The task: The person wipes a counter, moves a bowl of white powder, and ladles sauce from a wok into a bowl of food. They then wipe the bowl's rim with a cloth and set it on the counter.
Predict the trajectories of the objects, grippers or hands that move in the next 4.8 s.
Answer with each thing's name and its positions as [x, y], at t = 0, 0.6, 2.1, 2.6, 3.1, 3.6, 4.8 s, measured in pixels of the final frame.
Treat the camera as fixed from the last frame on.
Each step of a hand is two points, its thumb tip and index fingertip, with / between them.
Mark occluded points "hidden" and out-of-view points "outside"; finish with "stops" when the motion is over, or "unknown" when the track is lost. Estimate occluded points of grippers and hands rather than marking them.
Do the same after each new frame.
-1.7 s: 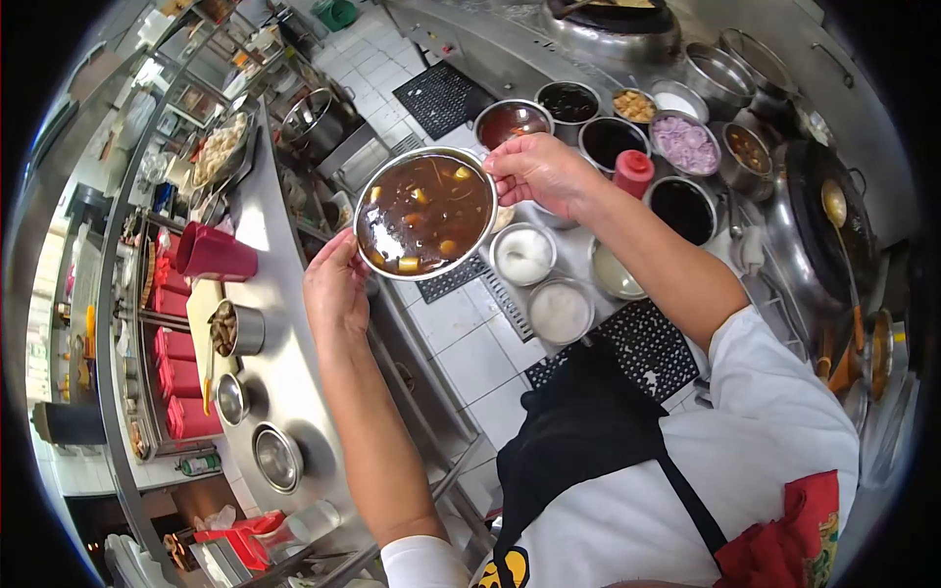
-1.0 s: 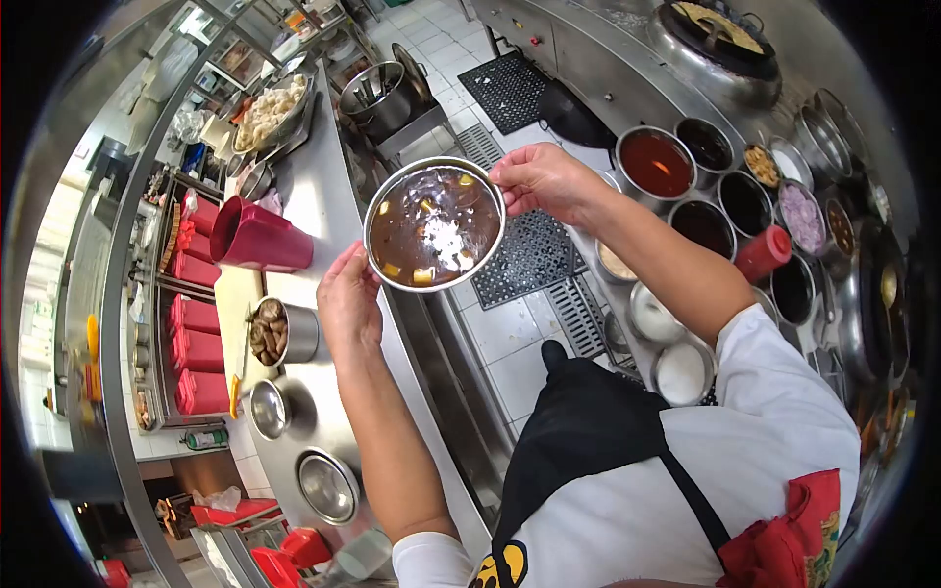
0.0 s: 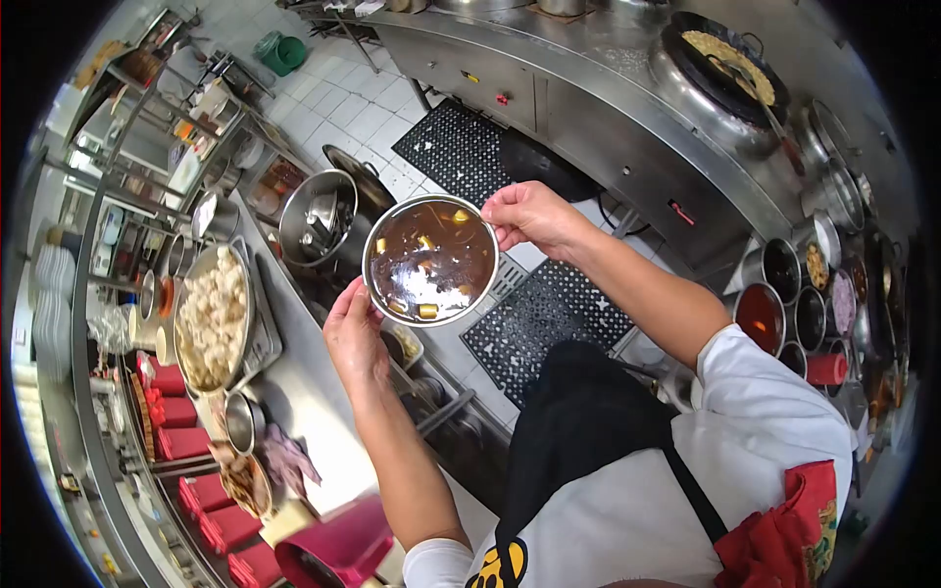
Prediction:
wide steel pot of brown sauce with yellow chunks: [429, 260] [380, 67] outside outside outside outside outside
left hand: [360, 286]/[365, 277] [340, 103]/[344, 102] [306, 8]/[309, 9] outside/[316, 0] outside outside outside
right hand: [483, 213]/[484, 219] [421, 59]/[421, 62] outside outside outside outside outside

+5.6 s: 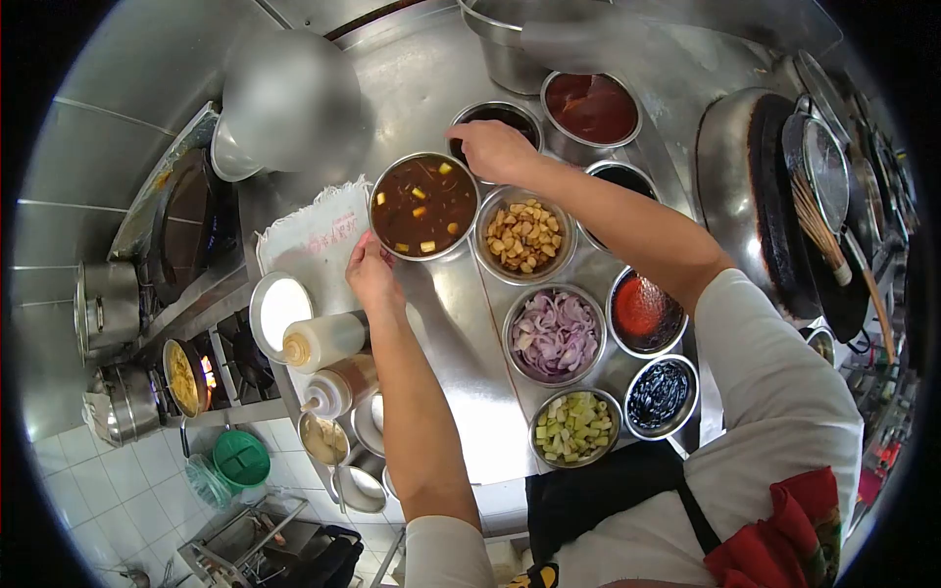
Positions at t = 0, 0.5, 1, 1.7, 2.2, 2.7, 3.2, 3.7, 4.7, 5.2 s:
wide steel pot of brown sauce with yellow chunks: [423, 206] [420, 210] [423, 262] [423, 262] [423, 262] [423, 262] [420, 216] [421, 211] [390, 208] [406, 238]
left hand: [372, 234]/[373, 229] [372, 241]/[377, 233] [433, 329]/[432, 316] [472, 419]/[462, 407] [477, 430]/[467, 418] [422, 301]/[427, 295] [415, 253]/[421, 261] [412, 256]/[417, 262] [368, 257]/[367, 263] [392, 287]/[392, 293]
right hand: [467, 153]/[450, 142] [477, 177]/[468, 165] [496, 506]/[479, 507] [496, 434]/[485, 400] [508, 262]/[503, 233] [456, 162]/[440, 143] [470, 142]/[446, 129] [451, 155]/[445, 149] [410, 149]/[418, 151] [421, 182]/[427, 185]

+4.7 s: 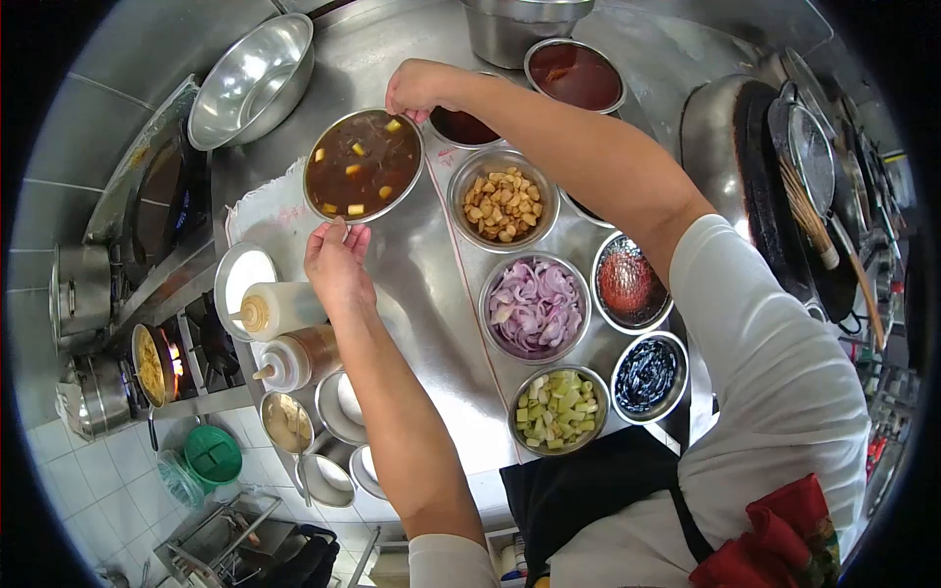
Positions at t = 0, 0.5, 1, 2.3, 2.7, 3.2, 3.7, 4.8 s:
wide steel pot of brown sauce with yellow chunks: [363, 166] [378, 201] [386, 218] [395, 179] [394, 180] [403, 188] [403, 188] hidden
left hand: [337, 218]/[336, 224] [361, 254]/[362, 260] [375, 276]/[376, 282] [380, 229]/[380, 236] [384, 228]/[383, 233] [433, 368]/[431, 347] outside/[641, 573] [863, 442]/[863, 435]
right hand: [388, 111]/[396, 114] [397, 148]/[403, 151] [411, 162]/[407, 166] [410, 132]/[396, 125] [467, 183]/[472, 174] [615, 584]/[570, 584] unknown

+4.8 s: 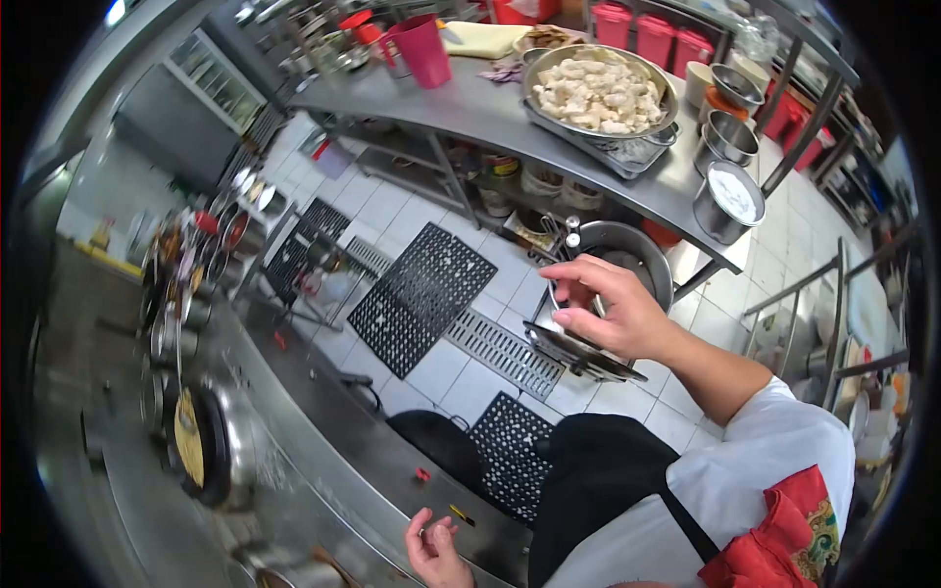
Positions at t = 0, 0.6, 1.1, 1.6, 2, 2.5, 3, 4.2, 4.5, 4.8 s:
purple cloth: [503, 71] [503, 71] [493, 67] [449, 107] hidden hidden hidden [286, 61] hidden hidden
white paper towel: hidden hidden hidden hidden hidden hidden hidden hidden outside [238, 35]
left hand: [441, 530]/[428, 516] [320, 342]/[314, 339] [295, 206]/[293, 205] [325, 131]/[325, 129] [306, 101]/[307, 102] [260, 110]/[260, 112] [222, 146]/[219, 149] outside outside [231, 31]/[234, 24]
right hand: [561, 322]/[549, 278] [442, 107]/[450, 98] [505, 72]/[510, 69] [461, 119]/[463, 113] [446, 82]/[449, 77] [300, 94]/[304, 95] [230, 141]/[230, 144] [223, 167]/[225, 171] [226, 164]/[228, 169] [217, 139]/[218, 145]

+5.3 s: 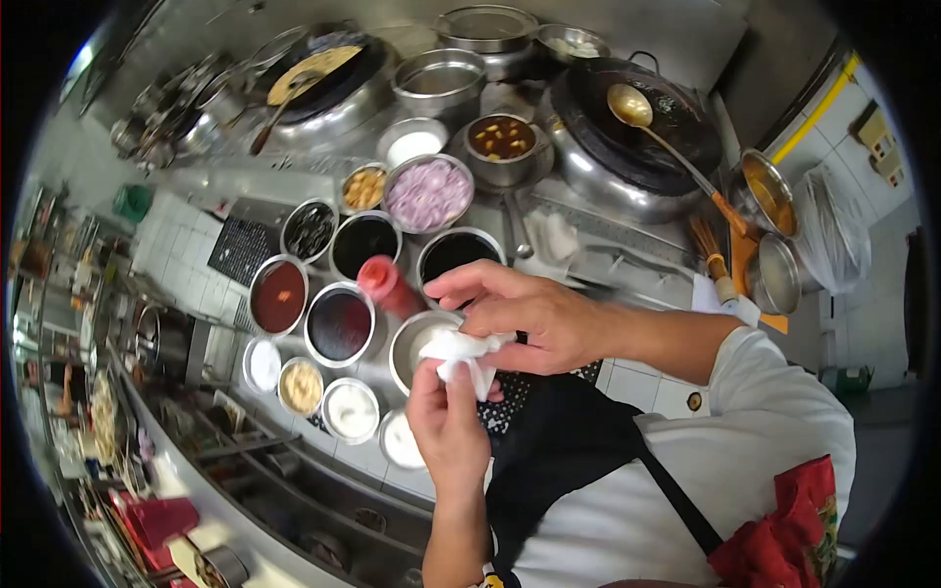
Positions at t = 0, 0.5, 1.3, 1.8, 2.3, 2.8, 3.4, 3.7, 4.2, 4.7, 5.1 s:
deep steel pot of brown sauce with yellow chunks: [501, 146] [502, 130] [499, 145] [498, 148] [496, 147] [493, 112] [379, 180] [288, 424] outside outside outside
white paper towel: [463, 357] [494, 95] [544, 149] [550, 139] [545, 134] [551, 91] [453, 112] [310, 343] [265, 571] [245, 581] [242, 579]
left hand: [452, 360]/[457, 346] [495, 148]/[481, 145] [489, 157]/[473, 153] [463, 136]/[459, 138] [463, 132]/[463, 136] [451, 97]/[452, 101] [300, 214]/[307, 229] [240, 482]/[251, 483] outside outside outside
right hand: [479, 360]/[459, 336] [506, 91]/[493, 94] [542, 145]/[538, 139] [551, 132]/[549, 128] [545, 127]/[542, 125] [550, 85]/[543, 82] [453, 103]/[432, 98] [304, 341]/[286, 331] [261, 575]/[252, 566] [242, 583]/[240, 579] [238, 581]/[238, 577]

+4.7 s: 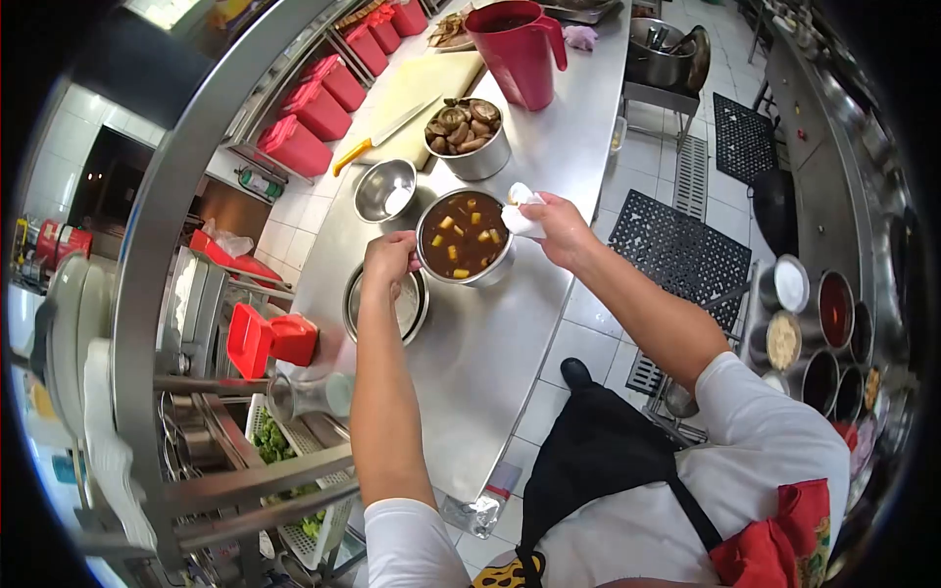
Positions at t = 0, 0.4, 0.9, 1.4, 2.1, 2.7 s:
deep steel pot of brown sauce with yellow chunks: [465, 237] [447, 217] stops
white paper towel: [522, 212] [491, 187] [470, 230] [444, 257] [462, 262] [448, 437]
steel pot of mushrooms: [468, 138] [468, 138] [468, 138] [471, 137] [500, 136] [618, 245]
left hand: [415, 237]/[421, 237] [404, 215]/[409, 216] [454, 245]/[461, 240] [434, 259]/[427, 257] [466, 267]/[462, 259] [451, 437]/[445, 426]
right hand: [522, 208]/[517, 198] [489, 182]/[487, 177] [483, 226]/[476, 214] [492, 121]/[504, 129] [532, 129]/[537, 138] [671, 278]/[667, 287]

